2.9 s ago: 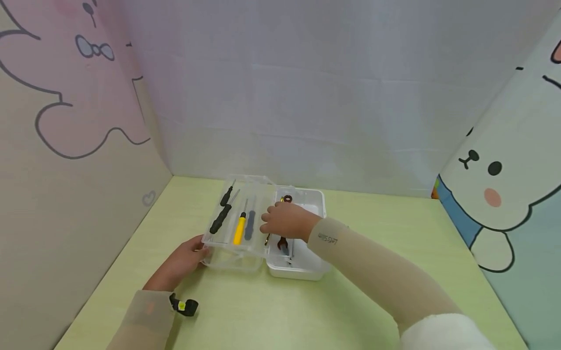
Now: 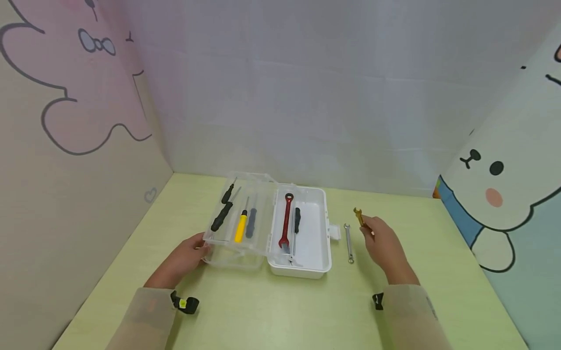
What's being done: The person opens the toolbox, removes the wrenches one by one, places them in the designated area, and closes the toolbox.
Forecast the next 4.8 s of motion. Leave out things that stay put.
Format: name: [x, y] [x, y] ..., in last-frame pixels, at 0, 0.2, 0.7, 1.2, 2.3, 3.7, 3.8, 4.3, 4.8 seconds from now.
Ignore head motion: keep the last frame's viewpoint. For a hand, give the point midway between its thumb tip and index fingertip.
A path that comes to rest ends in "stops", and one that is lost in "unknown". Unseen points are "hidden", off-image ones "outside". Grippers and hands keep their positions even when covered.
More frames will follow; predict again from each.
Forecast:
gold wrench: [362, 227] [363, 230] [362, 235] [363, 241] [359, 241] [357, 232] stops
right hand: [358, 225] [359, 227] [360, 229] [363, 230] [361, 236] [351, 221] [346, 217] [317, 204] [288, 211]

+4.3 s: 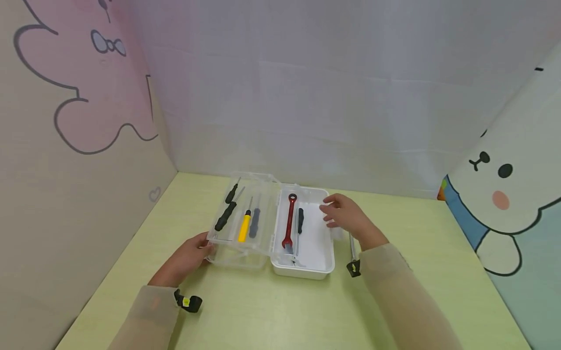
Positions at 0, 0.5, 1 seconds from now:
right hand: [321, 205] [292, 211] [289, 217]

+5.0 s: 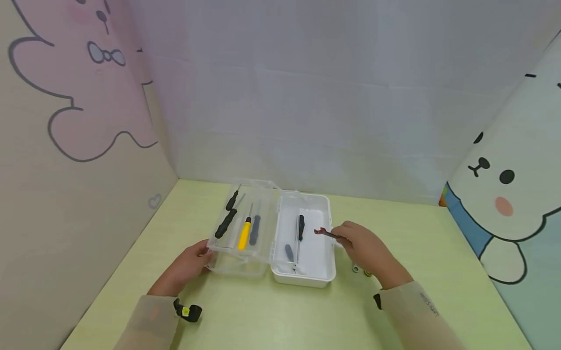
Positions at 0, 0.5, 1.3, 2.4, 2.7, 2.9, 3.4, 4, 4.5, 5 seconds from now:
red wrench: [336, 236] [371, 245] [382, 257] [376, 253] stops
right hand: [333, 241] [369, 240] [383, 242] [378, 243] [377, 245] [378, 245] [379, 245] [377, 239] [349, 242] [330, 247]

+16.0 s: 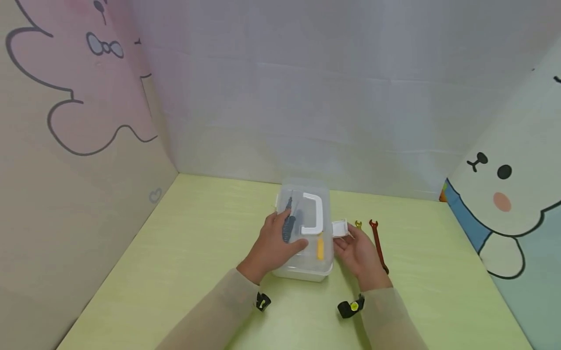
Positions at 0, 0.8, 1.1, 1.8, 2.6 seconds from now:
right hand: [343, 223] [337, 219] [332, 217] [327, 220] [328, 222]

